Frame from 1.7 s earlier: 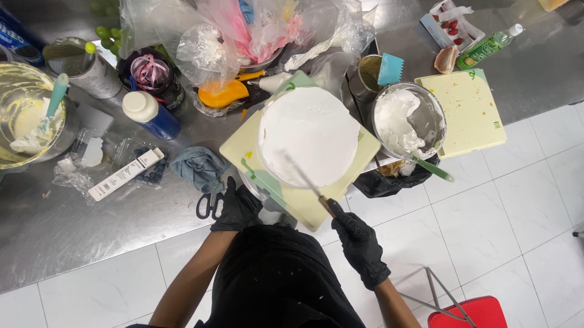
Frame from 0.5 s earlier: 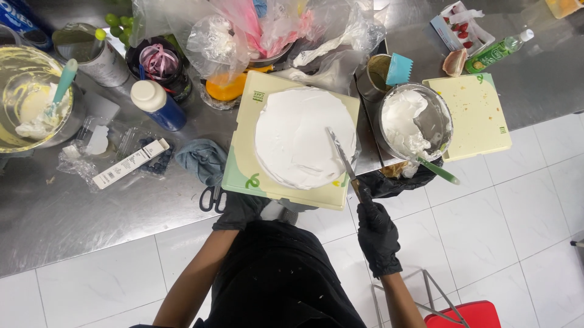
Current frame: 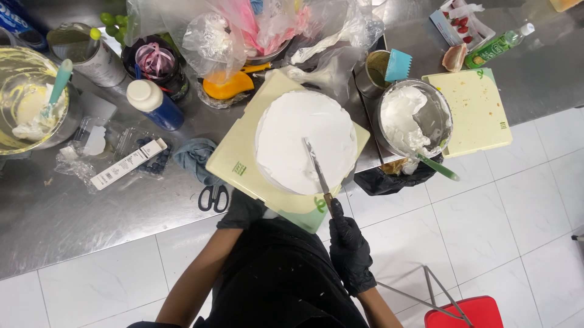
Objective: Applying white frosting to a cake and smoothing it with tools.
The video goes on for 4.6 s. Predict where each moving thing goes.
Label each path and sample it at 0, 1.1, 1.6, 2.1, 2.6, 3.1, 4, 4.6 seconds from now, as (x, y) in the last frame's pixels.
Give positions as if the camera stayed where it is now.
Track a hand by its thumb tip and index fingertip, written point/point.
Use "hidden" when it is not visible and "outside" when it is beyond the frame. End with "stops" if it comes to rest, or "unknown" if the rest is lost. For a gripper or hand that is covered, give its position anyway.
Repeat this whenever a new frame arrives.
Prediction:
white frosted cake on square yellow-green board: (305, 143) (313, 140) (312, 133) (303, 128) (302, 132) (303, 137) (314, 142) (314, 134)
metal icing spatula with wooden handle: (324, 186) (350, 176) (328, 177) (346, 170) (295, 191) (331, 185) (340, 187) (332, 176)
left hand: (272, 190)/(270, 177) (251, 187)/(266, 181) (272, 191)/(291, 198) (263, 193)/(275, 189) (245, 178)/(269, 175) (273, 190)/(285, 185) (237, 171)/(260, 164) (234, 172)/(261, 168)
right hand: (333, 228)/(335, 205) (349, 212)/(356, 191) (333, 213)/(339, 190) (350, 209)/(353, 200) (306, 236)/(308, 208) (338, 226)/(341, 209) (342, 227)/(348, 204) (333, 216)/(338, 193)

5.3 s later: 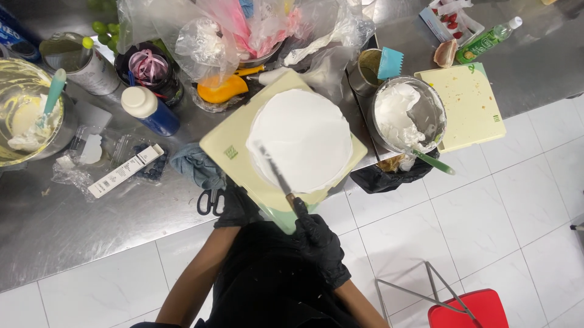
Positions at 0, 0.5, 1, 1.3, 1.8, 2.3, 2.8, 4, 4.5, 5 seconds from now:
white frosted cake on square yellow-green board: (299, 141) (311, 143) (306, 141) (305, 133) (319, 131) (323, 138) (317, 136) (322, 129) (323, 131) (315, 128)
metal icing spatula with wooden handle: (286, 190) (306, 177) (271, 177) (253, 177) (262, 173) (263, 180) (258, 185) (269, 177) (261, 187) (258, 178)
left hand: (241, 180)/(249, 172) (287, 193)/(274, 171) (273, 201)/(269, 177) (229, 178)/(249, 176) (235, 173)/(253, 165) (230, 173)/(253, 161) (247, 177)/(264, 178) (223, 163)/(253, 157) (256, 172)/(272, 166) (218, 166)/(243, 156)
right hand: (301, 226)/(302, 201) (343, 194)/(326, 168) (278, 158)/(283, 153) (275, 168)/(278, 164) (289, 167)/(290, 164) (295, 168)/(294, 165) (284, 177)/(284, 173) (292, 165)/(300, 164) (287, 187)/(287, 182) (288, 173)/(288, 171)

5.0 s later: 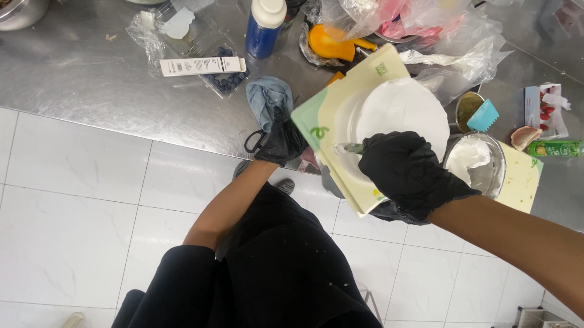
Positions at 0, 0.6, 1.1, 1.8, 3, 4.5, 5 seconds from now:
white frosted cake on square yellow-green board: (396, 130) (398, 135) (393, 139) (397, 144) (398, 142) (395, 142) (397, 133)
metal icing spatula with wooden handle: (357, 149) (362, 155) (359, 170) (391, 145) (379, 138) (355, 154) (357, 146)
left hand: (281, 110)/(310, 115) (298, 129)/(316, 134) (315, 162)/(309, 131) (319, 151)/(332, 155) (323, 159)/(340, 164) (299, 140)/(315, 144) (283, 119)/(305, 124)
right hand: (390, 161)/(395, 159) (386, 172)/(392, 169) (377, 187)/(385, 176) (422, 149)/(426, 160) (403, 141)/(410, 137) (370, 156)/(385, 152) (374, 153)/(385, 152)

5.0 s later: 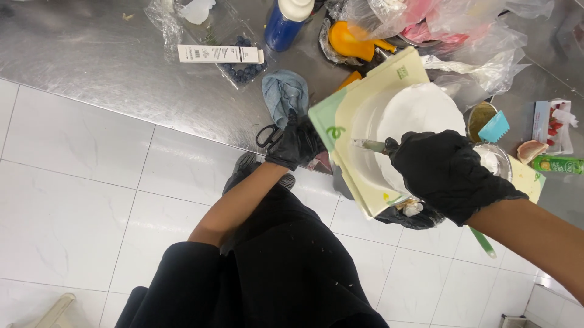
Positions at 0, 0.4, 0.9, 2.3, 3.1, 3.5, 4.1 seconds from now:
metal icing spatula with wooden handle: (381, 147) (387, 153) (385, 166) (395, 118) (378, 149) (388, 137) (388, 129)
left hand: (298, 114)/(319, 120) (304, 117)/(329, 123) (303, 108)/(333, 117) (328, 134)/(343, 126) (317, 120)/(341, 124) (309, 111)/(333, 118) (325, 127)/(347, 138)
right hand: (399, 156)/(410, 155) (405, 163)/(418, 164) (400, 182)/(415, 172) (431, 138)/(413, 111) (410, 162)/(406, 145) (408, 154)/(427, 152) (411, 139)/(417, 138)

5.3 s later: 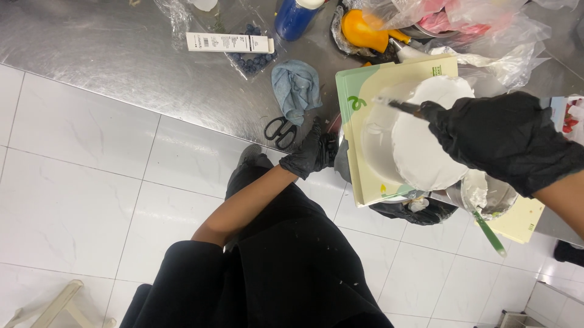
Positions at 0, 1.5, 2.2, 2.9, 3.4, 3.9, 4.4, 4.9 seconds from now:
white frosted cake on square yellow-green board: (425, 133) (430, 143) (420, 151) (423, 135) (426, 142) (418, 146) (413, 139) (407, 137)
metal icing spatula with wooden handle: (411, 108) (398, 144) (385, 168) (387, 160) (394, 175) (395, 199) (437, 177) (444, 177)
left hand: (318, 117)/(332, 136) (305, 105)/(336, 111) (303, 103)/(331, 109) (307, 110)/(333, 114) (310, 115)/(331, 123) (307, 115)/(334, 121) (308, 113)/(330, 121) (305, 110)/(330, 124)
right hand: (442, 133)/(427, 107) (418, 160)/(436, 162) (404, 188)/(394, 162) (418, 192)/(403, 156) (420, 197)/(419, 184) (429, 217)/(424, 202) (442, 223)/(447, 206) (443, 215)/(450, 202)

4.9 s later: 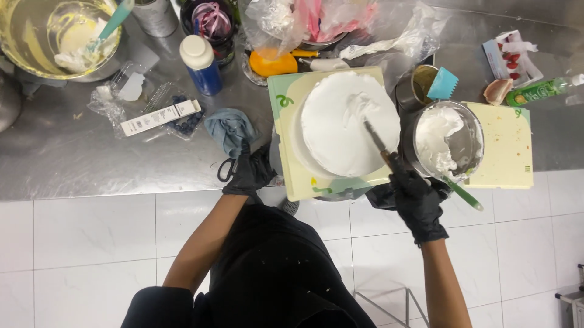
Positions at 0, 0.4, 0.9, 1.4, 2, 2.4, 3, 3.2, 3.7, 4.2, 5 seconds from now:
white frosted cake on square yellow-green board: (348, 126) (351, 125) (344, 132) (351, 131) (341, 134) (338, 133) (333, 121) stops
metal icing spatula with wooden handle: (381, 149) (385, 168) (387, 169) (366, 187) (353, 193) (350, 188) (394, 211) (413, 195) (424, 222) (465, 134) (451, 112)
blue toothed plastic scraper: (443, 84) (443, 84) (443, 84) (443, 84) (443, 84) (443, 84) (443, 84) (443, 84) (443, 84) (443, 84) (485, 69)
left hand: (246, 141)/(276, 143) (253, 149)/(282, 153) (254, 158)/(270, 160) (260, 156)/(263, 147) (265, 166)/(273, 161) (267, 169)/(278, 166) (283, 182)/(283, 179) (284, 182)/(286, 175) (276, 163)/(280, 154) (256, 165)/(259, 155) (299, 181)/(284, 168)
right hand: (398, 185)/(397, 169) (408, 193)/(393, 188) (399, 204)/(404, 186) (385, 223)/(385, 214) (368, 226)/(367, 216) (370, 218)/(372, 210) (386, 232)/(397, 219) (411, 218)/(406, 209) (432, 245)/(424, 232) (455, 158)/(467, 145) (466, 77)/(463, 81)

